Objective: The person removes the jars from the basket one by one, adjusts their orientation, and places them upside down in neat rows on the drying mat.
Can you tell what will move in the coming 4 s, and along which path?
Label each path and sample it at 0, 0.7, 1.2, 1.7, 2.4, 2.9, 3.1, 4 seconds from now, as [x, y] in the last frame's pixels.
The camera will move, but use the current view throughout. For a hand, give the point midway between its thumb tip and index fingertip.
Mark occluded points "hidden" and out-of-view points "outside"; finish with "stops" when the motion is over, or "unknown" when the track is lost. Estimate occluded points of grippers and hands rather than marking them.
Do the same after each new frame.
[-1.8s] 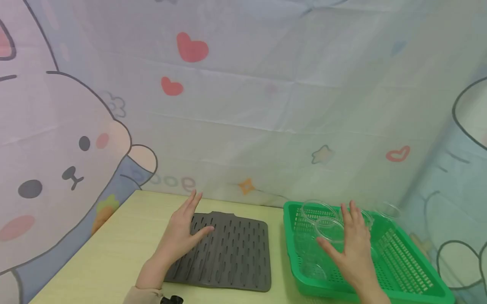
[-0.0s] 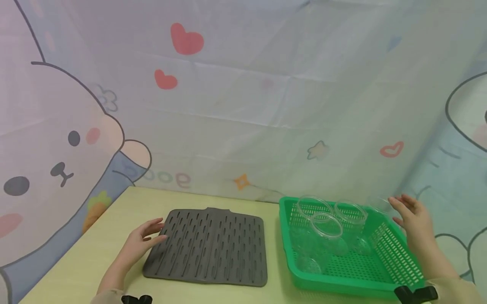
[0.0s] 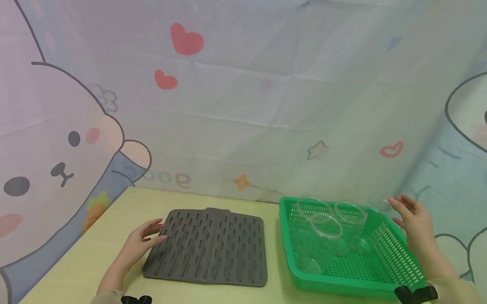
slim clear plastic jar: [373, 224] [373, 224] [373, 224] [373, 225] [372, 225] [376, 224] [378, 222] [389, 204]
right hand: [385, 194] [384, 200] [374, 205] [372, 206] [372, 204] [377, 203] [379, 203] [380, 187]

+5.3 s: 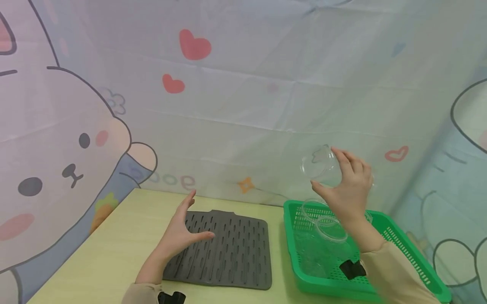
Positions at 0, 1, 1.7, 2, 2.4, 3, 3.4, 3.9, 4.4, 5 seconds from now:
slim clear plastic jar: [329, 169] [271, 212] [261, 222] [256, 223] [255, 223] [254, 222] [253, 222] [248, 219] [242, 214] [238, 208]
left hand: [205, 206] [225, 212] [232, 215] [235, 218] [235, 220] [233, 221] [233, 219] [228, 215] [220, 211] [217, 209]
right hand: [317, 164] [248, 208] [238, 219] [232, 224] [231, 223] [229, 222] [229, 222] [231, 224] [248, 208] [271, 199]

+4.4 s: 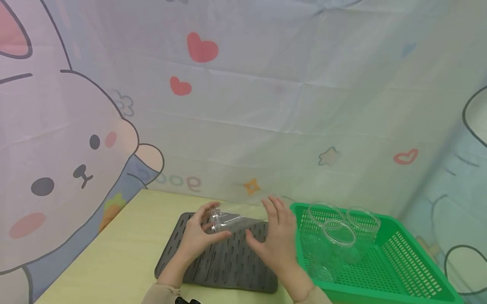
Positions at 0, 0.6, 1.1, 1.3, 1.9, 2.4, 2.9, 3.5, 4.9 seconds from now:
slim clear plastic jar: [247, 217] [243, 210] [246, 211] [247, 213] [251, 218] [252, 219] [251, 218] [247, 213] [213, 190]
left hand: [225, 213] [222, 212] [224, 214] [225, 214] [227, 216] [228, 217] [226, 216] [216, 211] [179, 215]
right hand: [253, 211] [276, 202] [271, 212] [270, 212] [266, 211] [265, 211] [263, 209] [260, 204] [219, 183]

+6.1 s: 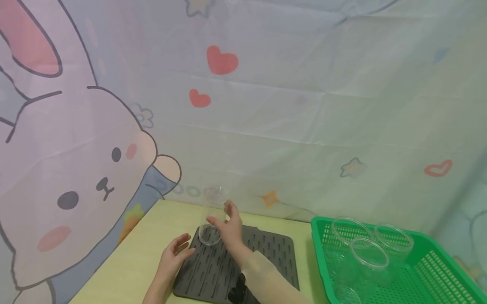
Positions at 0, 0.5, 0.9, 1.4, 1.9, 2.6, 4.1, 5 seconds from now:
right hand: [218, 204] [215, 203] [216, 204] [217, 204] [220, 198] [237, 195] [391, 219] [394, 236]

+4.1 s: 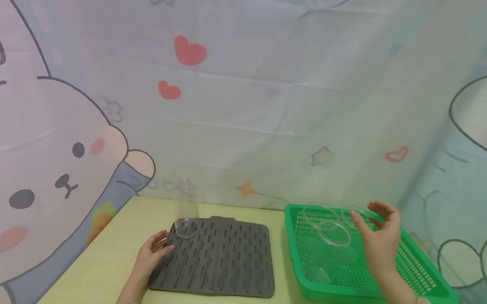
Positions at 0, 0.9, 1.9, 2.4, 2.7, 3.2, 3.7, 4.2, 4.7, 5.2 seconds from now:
wide clear plastic jar: [352, 238] [352, 238] [352, 236] [353, 236] [359, 238] [367, 234] [375, 223] [384, 206] [367, 191] [328, 195]
left hand: [172, 232] [173, 232] [173, 232] [173, 232] [173, 233] [173, 233] [180, 228] [199, 218] [213, 217] [226, 218]
right hand: [353, 203] [359, 219] [346, 224] [347, 221] [354, 224] [362, 218] [371, 209] [375, 199] [358, 189] [322, 189]

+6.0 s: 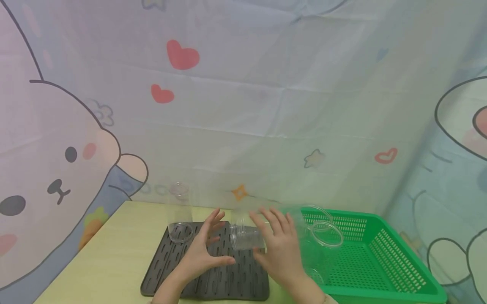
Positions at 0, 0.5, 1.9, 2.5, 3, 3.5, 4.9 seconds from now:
wide clear plastic jar: [267, 229] [257, 235] [246, 237] [237, 222] [238, 221] [242, 224] [244, 226]
left hand: [227, 225] [230, 230] [226, 229] [216, 221] [215, 221] [218, 222] [218, 226]
right hand: [251, 226] [239, 234] [237, 236] [270, 214] [266, 221] [254, 221] [254, 221]

